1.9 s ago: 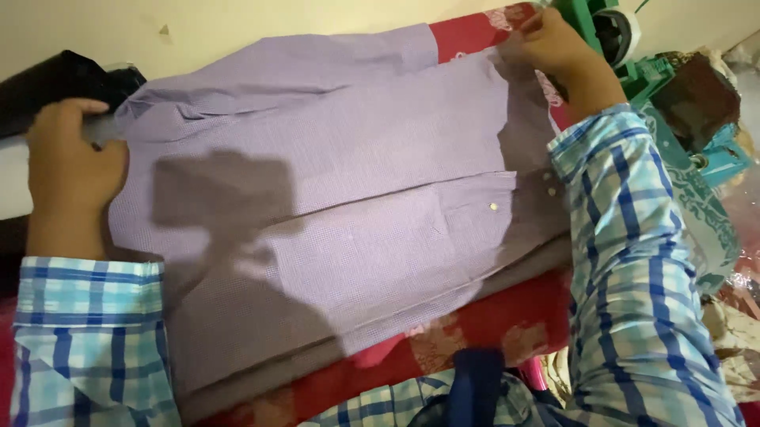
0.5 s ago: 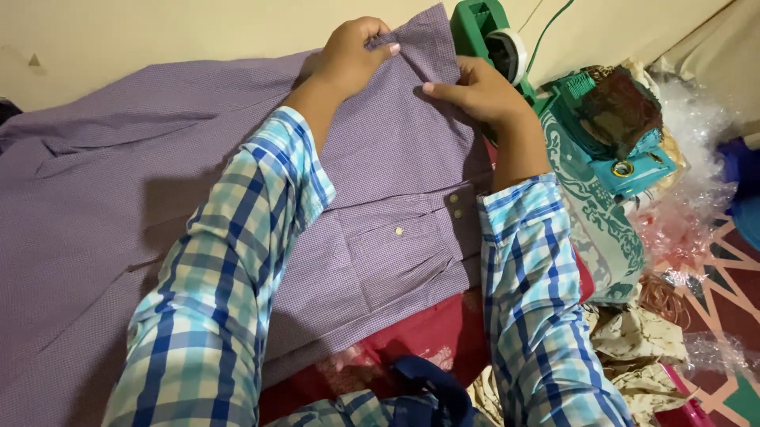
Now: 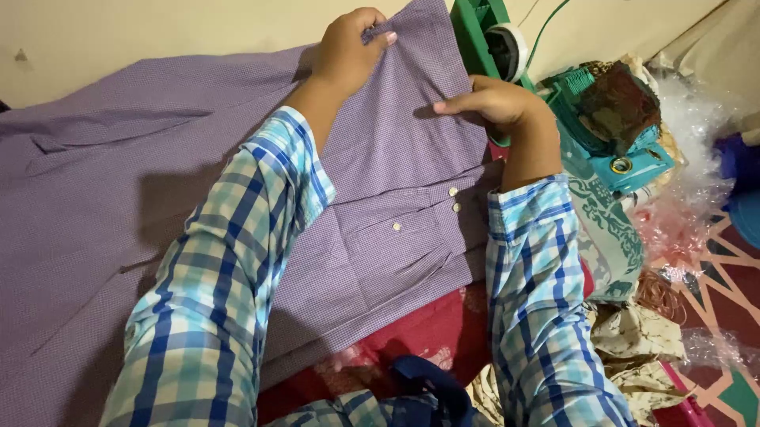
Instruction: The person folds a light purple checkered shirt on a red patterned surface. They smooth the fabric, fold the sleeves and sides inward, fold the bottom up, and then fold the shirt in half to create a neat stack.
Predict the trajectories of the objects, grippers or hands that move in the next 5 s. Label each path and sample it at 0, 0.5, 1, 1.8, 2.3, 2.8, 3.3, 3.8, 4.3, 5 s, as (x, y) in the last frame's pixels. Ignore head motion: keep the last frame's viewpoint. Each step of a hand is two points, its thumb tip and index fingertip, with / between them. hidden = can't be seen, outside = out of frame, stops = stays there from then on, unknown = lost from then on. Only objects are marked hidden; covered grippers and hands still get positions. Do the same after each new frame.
light purple checkered shirt: (226, 190) (218, 192) (215, 199) (250, 221) (261, 228) (261, 232) (236, 237) (240, 227) (249, 235) (254, 226)
left hand: (394, 33)/(387, 37) (391, 41)/(383, 44) (383, 51)/(376, 47) (357, 73)/(359, 62) (96, 187)/(90, 163) (50, 181)/outside (129, 211)/(102, 178) (174, 251)/(160, 209) (96, 272)/(59, 224) (5, 197)/outside
right hand: (437, 110)/(419, 94) (430, 141)/(417, 139) (455, 145)/(457, 177) (460, 178)/(487, 179) (430, 131)/(429, 121) (397, 98)/(402, 85) (302, 139)/(311, 115) (354, 153)/(353, 117) (384, 148)/(391, 114) (388, 150)/(394, 117)

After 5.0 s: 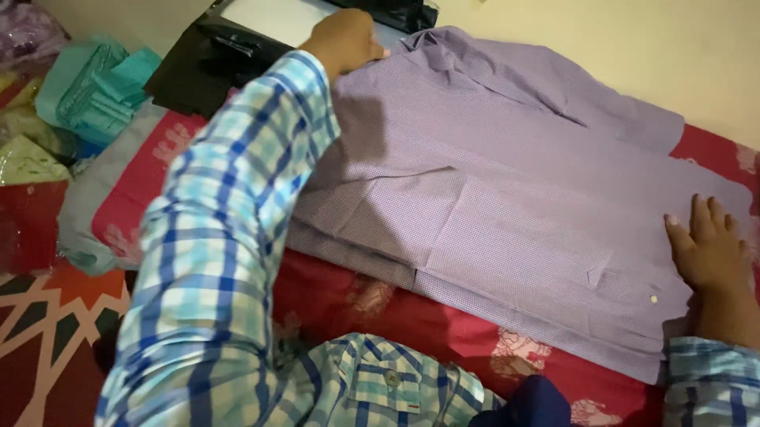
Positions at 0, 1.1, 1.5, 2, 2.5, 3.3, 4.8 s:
light purple checkered shirt: (499, 190) (496, 199) (492, 184) (501, 185) (501, 187) (492, 242) (482, 224)
left hand: (390, 55)/(368, 55) (361, 124)/(369, 90) (359, 124)/(359, 86) (391, 33)/(373, 15) (379, 8)/(379, 14) (329, 144)/(328, 146) (351, 111)/(358, 92)
right hand: (670, 220)/(698, 197) (669, 223)/(700, 202) (677, 231)/(671, 208) outside/(736, 156) outside outside (726, 257)/(720, 243)

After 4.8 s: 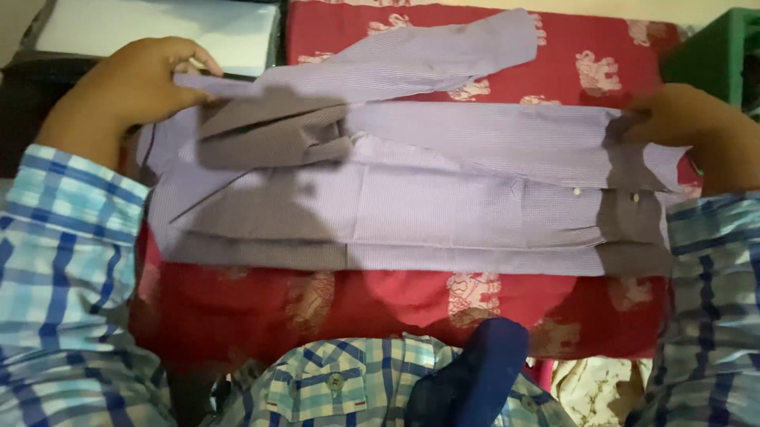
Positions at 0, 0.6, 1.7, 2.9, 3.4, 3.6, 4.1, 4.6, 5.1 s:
light purple checkered shirt: (398, 178) (386, 178) (395, 203) (401, 195) (409, 189) (406, 190) (413, 192) (407, 190) (397, 190)
left hand: (216, 103)/(217, 79) (196, 99)/(201, 86) (248, 125)/(285, 129) (315, 201)/(331, 135) (311, 204)/(327, 135) (312, 204)/(327, 135) (308, 203)/(327, 135) (305, 200)/(322, 133) (282, 138)/(253, 92)
right hand: (628, 138)/(622, 126) (525, 53)/(548, 55) (628, 304)/(583, 280) (647, 119)/(677, 92) (658, 118)/(673, 97) (665, 120)/(658, 107) (539, 138)/(541, 98) (602, 130)/(647, 98) (605, 137)/(649, 109)

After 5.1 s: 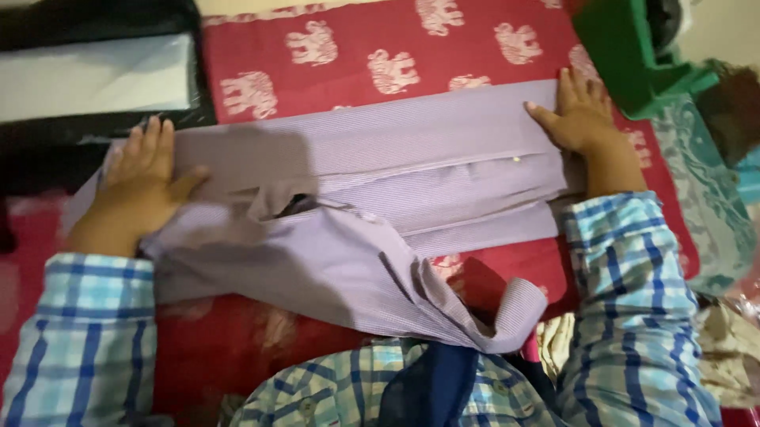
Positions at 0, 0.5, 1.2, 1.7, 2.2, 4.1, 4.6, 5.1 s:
light purple checkered shirt: (338, 196) (335, 205) (342, 202) (351, 200) (352, 199) (346, 212) (338, 215) (346, 202)
left hand: (204, 167)/(165, 123) (243, 180)/(205, 120) (258, 200)/(231, 134) (245, 205)/(227, 133) (239, 205)/(225, 134) (116, 159)/(111, 136) (239, 249)/(252, 223) (251, 255)/(258, 214)
right hand: (528, 105)/(566, 70) (460, 107)/(479, 50) (443, 130)/(461, 82) (532, 95)/(572, 65) (476, 119)/(485, 73) unknown

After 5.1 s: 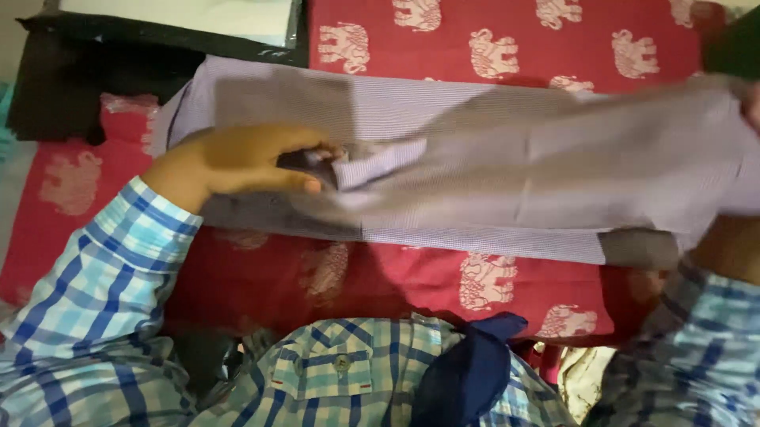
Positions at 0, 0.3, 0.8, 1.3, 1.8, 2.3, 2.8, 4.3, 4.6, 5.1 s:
light purple checkered shirt: (422, 166) (421, 165) (425, 160) (429, 162) (424, 157) (426, 162) (422, 161) (410, 166) stops
left hand: (329, 193)/(337, 157) (299, 188)/(327, 125) (301, 104)/(312, 100) (266, 125)/(264, 140) (313, 98)/(273, 109) (354, 142)/(356, 94) (348, 165)/(350, 107) (347, 122)/(366, 103) (338, 130)/(364, 105) (345, 132)/(365, 106)
right hand: outside/(732, 117) (734, 131)/(681, 78) (679, 131)/(697, 71) outside (685, 132)/(718, 112) (685, 139)/(680, 100) (649, 156)/(658, 111) (391, 146)/(401, 139) (366, 169)/(394, 154) (369, 180)/(383, 179)

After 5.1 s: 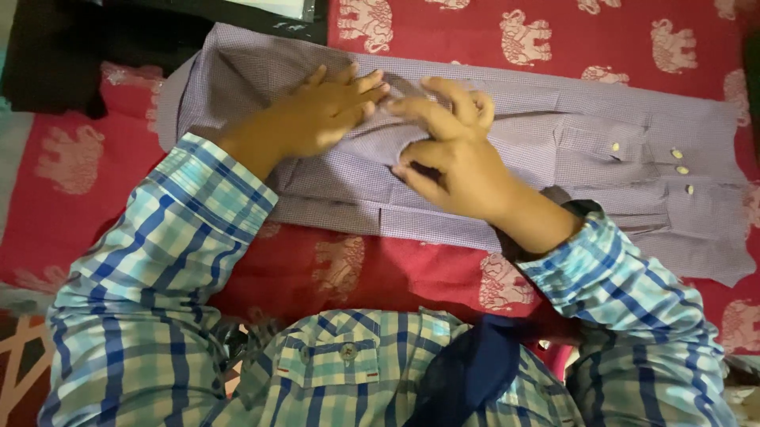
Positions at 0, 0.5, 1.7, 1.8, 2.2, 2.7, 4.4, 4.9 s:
light purple checkered shirt: (427, 154) (439, 146) (441, 149) (439, 146) (441, 146) (447, 143) (430, 143) (418, 144)
left hand: (367, 115)/(387, 90) (377, 163)/(392, 90) (396, 177)/(418, 106) (394, 184)/(416, 107) (397, 188)/(419, 109) (392, 190)/(415, 110) unknown
right hand: (391, 166)/(405, 166) (407, 217)/(395, 186) (689, 103)/(710, 112) (705, 96)/(730, 106) (680, 102)/(724, 81) (587, 136)/(614, 82) (608, 148)/(633, 104) (627, 136)/(648, 98)

